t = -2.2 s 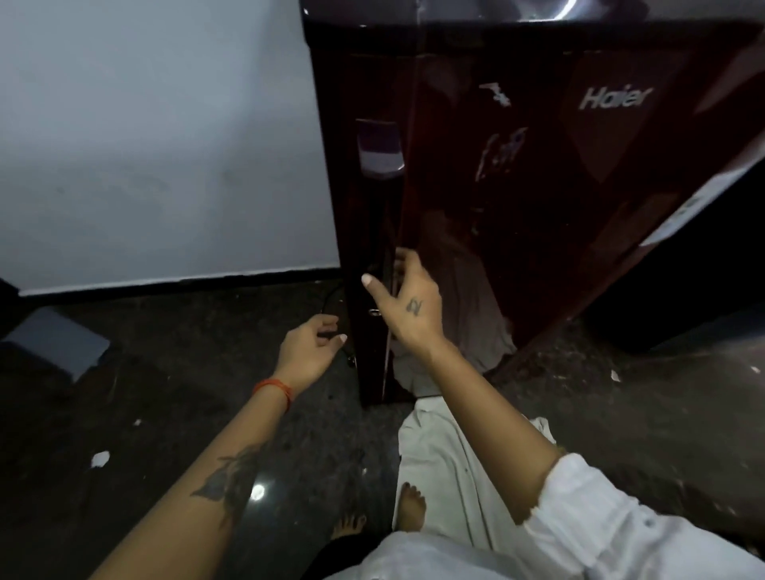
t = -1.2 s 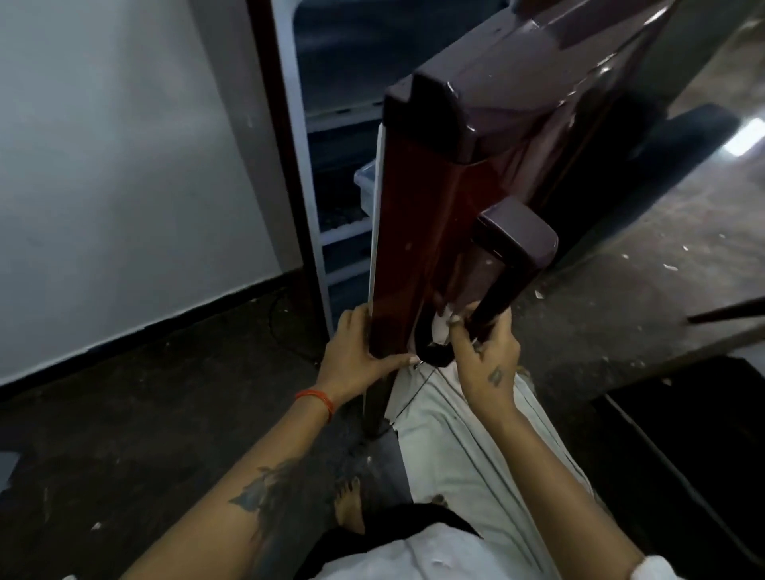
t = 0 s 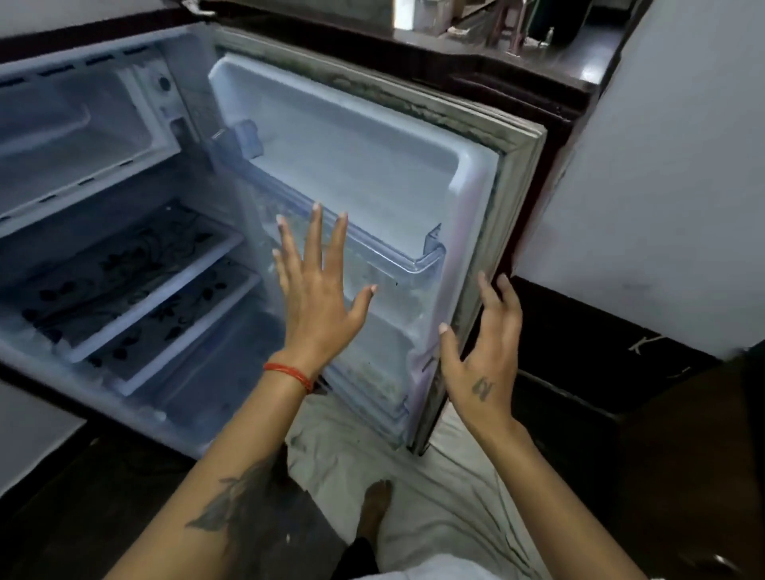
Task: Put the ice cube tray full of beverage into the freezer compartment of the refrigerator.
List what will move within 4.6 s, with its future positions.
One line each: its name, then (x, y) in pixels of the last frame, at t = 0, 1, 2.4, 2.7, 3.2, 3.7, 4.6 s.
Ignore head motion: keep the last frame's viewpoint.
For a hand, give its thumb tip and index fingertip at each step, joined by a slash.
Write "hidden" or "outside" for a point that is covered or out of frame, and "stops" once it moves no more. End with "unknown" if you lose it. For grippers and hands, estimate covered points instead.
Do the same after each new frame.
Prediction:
maroon refrigerator door: (365, 245) (386, 160) (370, 174) stops
left hand: (372, 283)/(339, 212) (458, 204)/(455, 134) outside outside outside outside outside
right hand: (449, 322)/(485, 273) (492, 190)/(500, 125) outside unknown

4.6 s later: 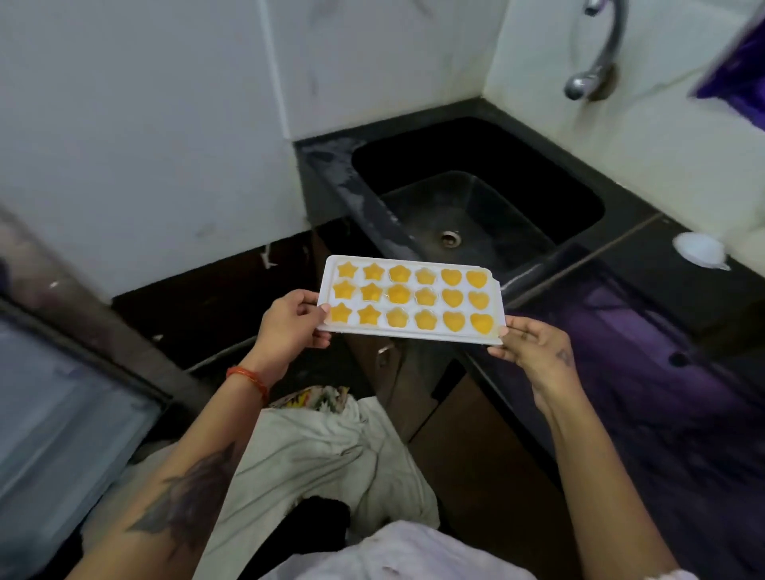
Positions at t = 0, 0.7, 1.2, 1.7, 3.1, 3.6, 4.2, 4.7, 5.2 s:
maroon refrigerator door: (54, 413) (54, 413) (54, 413) (54, 413) (54, 413) (54, 413) (54, 413) outside outside
white ice cube tray with orange beverage: (410, 299) outside outside outside hidden hidden hidden hidden hidden
left hand: (326, 304)/(326, 301) outside outside unknown
right hand: (497, 329)/(496, 318) (147, 411)/(142, 398) outside outside unknown

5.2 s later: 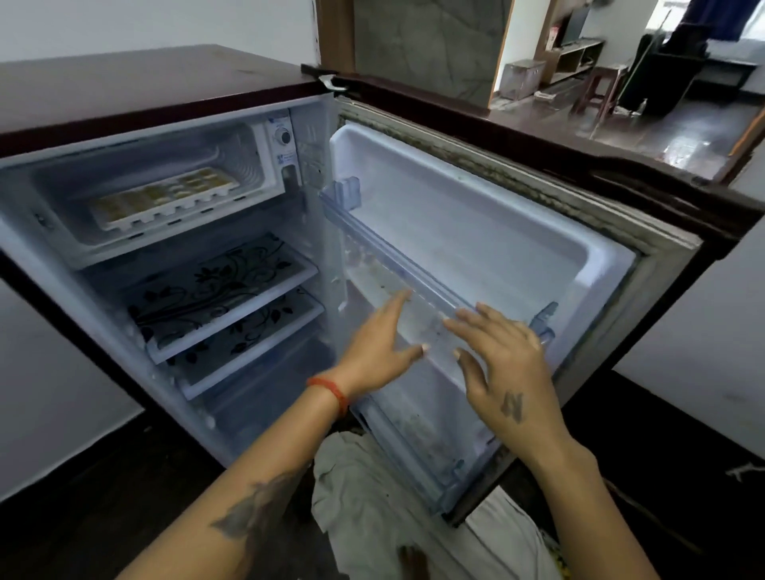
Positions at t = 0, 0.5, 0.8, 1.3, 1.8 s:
maroon refrigerator door: (466, 293) (322, 342) (242, 297) (216, 254) (184, 246)
left hand: (429, 344)/(411, 284) (319, 481)/(297, 400) (227, 466)/(205, 415) (150, 425)/(113, 401) (103, 363)/(91, 363)
right hand: (459, 356)/(446, 323) (307, 405)/(283, 389) (203, 397)/(181, 371) (127, 362)/(153, 292) (58, 328)/(49, 254)

